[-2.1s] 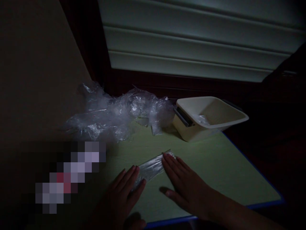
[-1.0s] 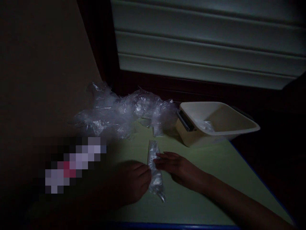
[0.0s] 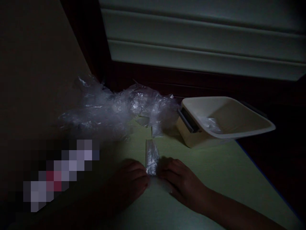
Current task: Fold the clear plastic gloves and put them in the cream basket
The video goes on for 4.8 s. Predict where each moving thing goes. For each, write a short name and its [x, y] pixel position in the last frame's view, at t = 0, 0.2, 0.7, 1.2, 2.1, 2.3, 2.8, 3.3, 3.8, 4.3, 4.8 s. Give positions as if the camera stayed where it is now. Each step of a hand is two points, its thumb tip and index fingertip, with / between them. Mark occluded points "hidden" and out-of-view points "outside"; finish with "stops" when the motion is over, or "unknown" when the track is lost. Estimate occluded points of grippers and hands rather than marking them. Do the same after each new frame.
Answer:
clear plastic glove: [153, 164] [153, 163] [152, 163] [150, 163] [151, 161] [150, 159] [151, 162] [152, 164] [153, 167] [149, 170] [147, 172]
left hand: [148, 178]/[150, 185] [146, 177]/[151, 177] [144, 172]/[148, 163] [145, 170]/[150, 167] [139, 173]/[149, 172] [143, 172]/[148, 173] [145, 171]/[150, 173] [144, 169]/[149, 166] [146, 167]/[148, 164] [142, 164]/[146, 162] [143, 165]/[144, 165]
right hand: [161, 181]/[156, 180] [160, 179]/[158, 181] [163, 174]/[162, 174] [159, 173]/[154, 169] [163, 184]/[152, 170] [160, 185]/[152, 167] [160, 181]/[152, 173] [159, 175]/[153, 174] [161, 171]/[158, 166] [159, 178]/[152, 175] [153, 189]/[146, 175]

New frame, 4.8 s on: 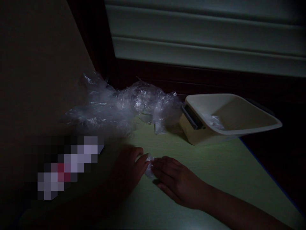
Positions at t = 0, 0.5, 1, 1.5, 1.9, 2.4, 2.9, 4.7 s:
clear plastic glove: [150, 167] [152, 162] [153, 162] [152, 163] [152, 153] [145, 155] [166, 142] [193, 124]
left hand: [146, 160]/[147, 161] [151, 170]/[149, 170] [152, 169]/[152, 166] [147, 168]/[150, 162] [143, 161]/[142, 148] unknown
right hand: [156, 183]/[150, 170] [160, 179]/[153, 168] [160, 175]/[153, 170] [156, 157]/[152, 153] [156, 154]/[160, 156] [150, 158]/[152, 154] [174, 142]/[175, 144] [207, 132]/[202, 133]

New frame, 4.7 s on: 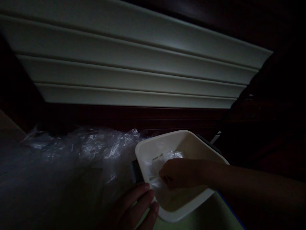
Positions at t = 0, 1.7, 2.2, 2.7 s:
clear plastic glove: [157, 174] [158, 210] stops
clear plastic glove: hidden [110, 170] outside outside
left hand: [145, 213]/[158, 207] outside outside/[54, 210] outside
right hand: [172, 186]/[168, 188] [100, 174]/[104, 161] [82, 186]/[88, 201] [57, 213]/[73, 208]

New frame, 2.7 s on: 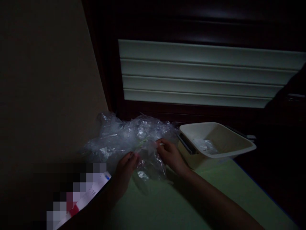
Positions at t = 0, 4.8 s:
clear plastic glove: [151, 163] [144, 171]
left hand: [137, 152]/[139, 160] [128, 143]/[128, 146]
right hand: [154, 143]/[154, 147] [161, 141]/[160, 144]

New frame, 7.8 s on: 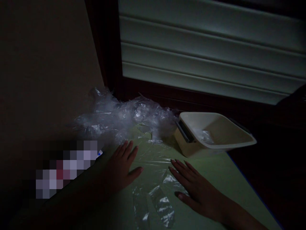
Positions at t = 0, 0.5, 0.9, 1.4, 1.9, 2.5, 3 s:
clear plastic glove: [154, 178] [156, 178] [160, 180] [157, 175] stops
left hand: [142, 168]/[138, 149] [142, 168]/[138, 149] [144, 180]/[150, 175] [148, 205]/[145, 205] [148, 206]/[148, 204] [152, 199]/[146, 203] [146, 188]/[147, 192]
right hand: [178, 195]/[169, 170] [181, 201]/[172, 168] [186, 198]/[178, 169] [167, 226]/[158, 223] [166, 224]/[157, 221] [167, 197]/[163, 189] [177, 202]/[168, 202]

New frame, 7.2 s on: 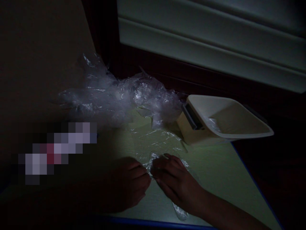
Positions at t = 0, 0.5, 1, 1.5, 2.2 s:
clear plastic glove: [156, 157] [156, 157] [159, 162] [160, 165] [158, 164]
right hand: [159, 179]/[149, 174] [161, 178]/[151, 175] [166, 176]/[156, 168] [175, 185]/[165, 184] [171, 188]/[163, 187]

